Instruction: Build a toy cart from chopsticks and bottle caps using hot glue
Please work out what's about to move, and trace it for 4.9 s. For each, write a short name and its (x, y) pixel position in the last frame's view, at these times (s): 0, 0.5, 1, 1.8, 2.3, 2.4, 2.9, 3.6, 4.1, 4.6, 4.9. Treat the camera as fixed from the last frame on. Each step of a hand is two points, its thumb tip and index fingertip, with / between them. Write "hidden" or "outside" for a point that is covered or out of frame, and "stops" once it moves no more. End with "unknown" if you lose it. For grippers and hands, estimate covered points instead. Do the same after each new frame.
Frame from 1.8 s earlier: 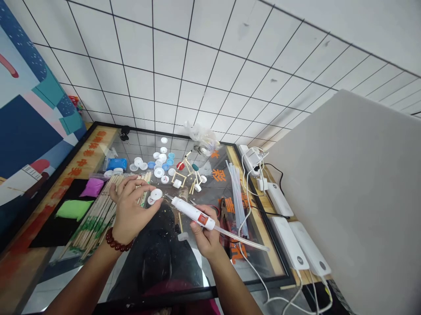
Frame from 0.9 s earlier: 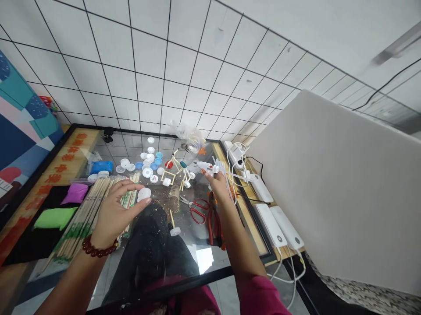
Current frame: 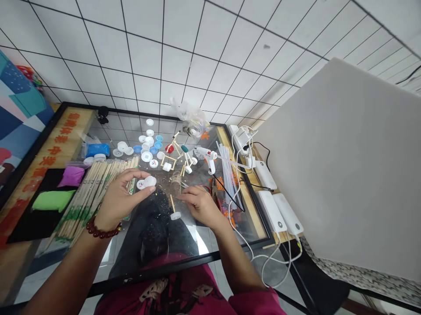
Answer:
chopstick axle with white cap wheel: (175, 213) (174, 213) (179, 192) (162, 179) (166, 179) (164, 179) (165, 180) (181, 175) (184, 179) (174, 188) (174, 188)
left hand: (152, 186)/(148, 178) (152, 190)/(149, 179) (151, 189)/(150, 181) (149, 188)/(152, 184) (149, 186)/(150, 181) (149, 186)/(150, 181) (149, 186)/(151, 181) (149, 185)/(149, 180) (149, 190)/(146, 180) (153, 195)/(149, 186) (153, 196)/(151, 186)
right hand: (185, 201)/(175, 202) (176, 206)/(170, 212) (176, 193)/(173, 193) (153, 186)/(157, 182) (156, 184)/(158, 182) (154, 185)/(157, 182) (155, 185)/(158, 183) (171, 178)/(173, 176) (171, 181)/(174, 179) (161, 190)/(164, 188) (161, 191)/(163, 189)

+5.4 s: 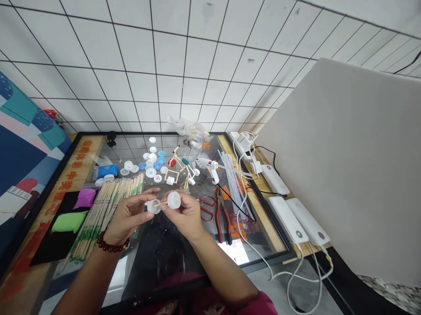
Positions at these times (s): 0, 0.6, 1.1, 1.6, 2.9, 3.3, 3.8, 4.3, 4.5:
chopstick axle with white cap wheel: (172, 201) (175, 202) (177, 208) (180, 205) (181, 204) (180, 206) (183, 203) (163, 207) (163, 210)
left hand: (155, 214)/(156, 200) (154, 215)/(156, 201) (158, 213)/(156, 200) (160, 213)/(159, 202) (161, 213)/(161, 202) (159, 212)/(161, 204) (164, 214)/(163, 201) (154, 210)/(155, 200) (157, 213)/(159, 203)
right hand: (160, 207)/(162, 205) (159, 208)/(159, 207) (161, 209)/(161, 209) (163, 207)/(163, 207) (162, 211)/(165, 209) (161, 213)/(166, 211) (164, 209)/(166, 208) (179, 209)/(175, 184) (166, 208)/(161, 203)

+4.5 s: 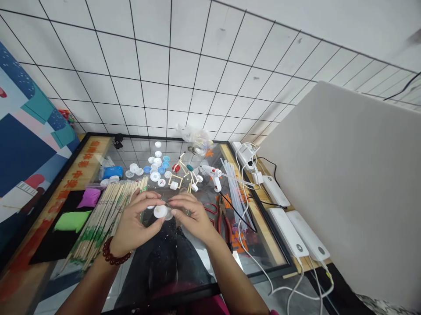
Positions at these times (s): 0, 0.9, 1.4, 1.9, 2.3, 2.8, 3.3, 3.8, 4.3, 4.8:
white bottle cap: (160, 211) (169, 214) (172, 217) (172, 213) (173, 212) (173, 213) (174, 212) (157, 211) (183, 239) (184, 237)
chopstick axle with white cap wheel: (168, 214) (172, 224) (170, 228) (173, 222) hidden hidden hidden (175, 215) (184, 205) (190, 204)
left hand: (163, 216)/(165, 206) (171, 226)/(176, 202) (169, 221)/(181, 207) (174, 219)/(179, 207) (174, 215)/(178, 205) (174, 217)/(177, 205) (174, 216)/(176, 204) (159, 217)/(156, 200) (165, 237)/(163, 227) (184, 241)/(186, 237)
right hand: (172, 211)/(167, 206) (170, 218)/(166, 219) (170, 221)/(165, 225) (170, 216)/(167, 222) (169, 213)/(168, 218) (170, 214)/(171, 218) (171, 212)/(171, 219) (171, 211)/(177, 214) (182, 203)/(186, 205) (189, 200)/(190, 203)

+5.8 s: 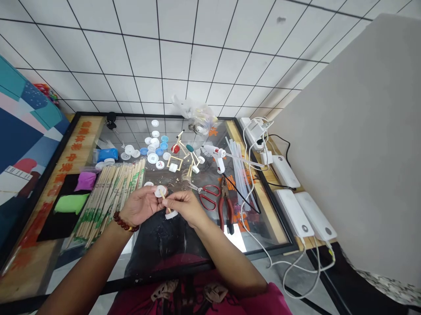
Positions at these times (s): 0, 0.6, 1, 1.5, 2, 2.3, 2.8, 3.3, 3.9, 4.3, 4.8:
white bottle cap: (160, 191) (161, 202) (158, 205) (159, 202) (157, 204) (156, 204) (154, 212) (153, 213) (152, 212) (153, 210) (154, 210)
left hand: (159, 187)/(162, 191) (167, 209)/(167, 199) (165, 214)/(168, 198) (157, 205)/(173, 201) (159, 210)/(172, 205) (162, 214)/(172, 203) (161, 216)/(168, 208) (161, 216)/(168, 208) (160, 215)/(166, 207) (161, 213)/(167, 206) (162, 213)/(168, 204)
right hand: (161, 201)/(164, 208) (161, 207)/(165, 213) (161, 210)/(161, 214) (163, 205)/(161, 205) (161, 209)/(161, 212) (161, 206)/(161, 210) (159, 213)/(158, 218) (157, 215)/(157, 222) (161, 211)/(157, 216) stops

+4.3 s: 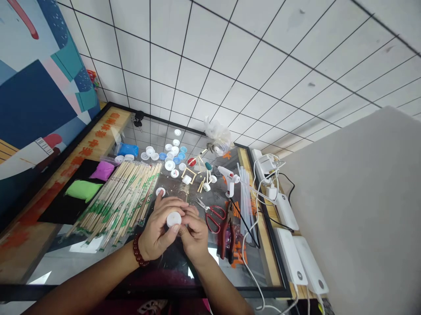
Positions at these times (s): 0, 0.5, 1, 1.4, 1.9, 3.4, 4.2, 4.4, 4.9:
left hand: (180, 224)/(184, 218) (181, 224)/(187, 216) (181, 224)/(187, 215) (180, 225)/(188, 216) (181, 226)/(188, 217) (184, 222)/(186, 212) (186, 223)/(188, 211) (188, 224)/(186, 211) (188, 228)/(193, 215)
right hand: (175, 223)/(172, 229) (177, 221)/(174, 227) (178, 221)/(173, 227) (178, 221)/(174, 226) (174, 224)/(174, 230) (178, 220)/(175, 226) (181, 217)/(180, 225) (180, 217)/(179, 224) (182, 225)/(180, 230)

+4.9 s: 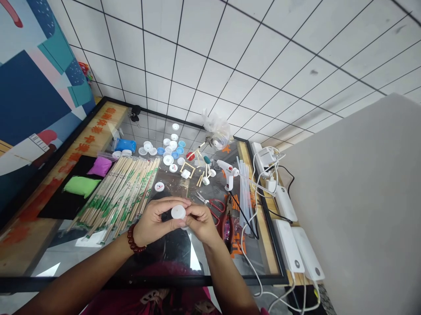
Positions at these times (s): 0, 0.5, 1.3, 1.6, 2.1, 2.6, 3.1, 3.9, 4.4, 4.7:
white bottle cap: (178, 213) (175, 212) (175, 210) (176, 210) (176, 209) (177, 213) (177, 215) (177, 210) (170, 195) (174, 198)
chopstick axle with white cap wheel: (184, 227) (180, 226) (181, 219) hidden hidden hidden (183, 230) (181, 223) (180, 219) (180, 219)
left hand: (186, 221)/(191, 208) (182, 219)/(188, 209) (180, 215)/(187, 206) (183, 217)/(185, 205) (184, 214)/(186, 204) (184, 219)/(191, 207) (185, 222)/(192, 211) (186, 220)/(186, 205) (167, 188)/(181, 198) (172, 194)/(182, 201)
right hand: (180, 218)/(178, 223) (176, 215)/(177, 222) (177, 211)/(177, 219) (178, 211)/(175, 216) (179, 211)/(175, 218) (178, 216)/(178, 223) (178, 222)/(178, 227) (176, 215)/(177, 217) (175, 210)/(173, 210) (174, 209)/(172, 212)

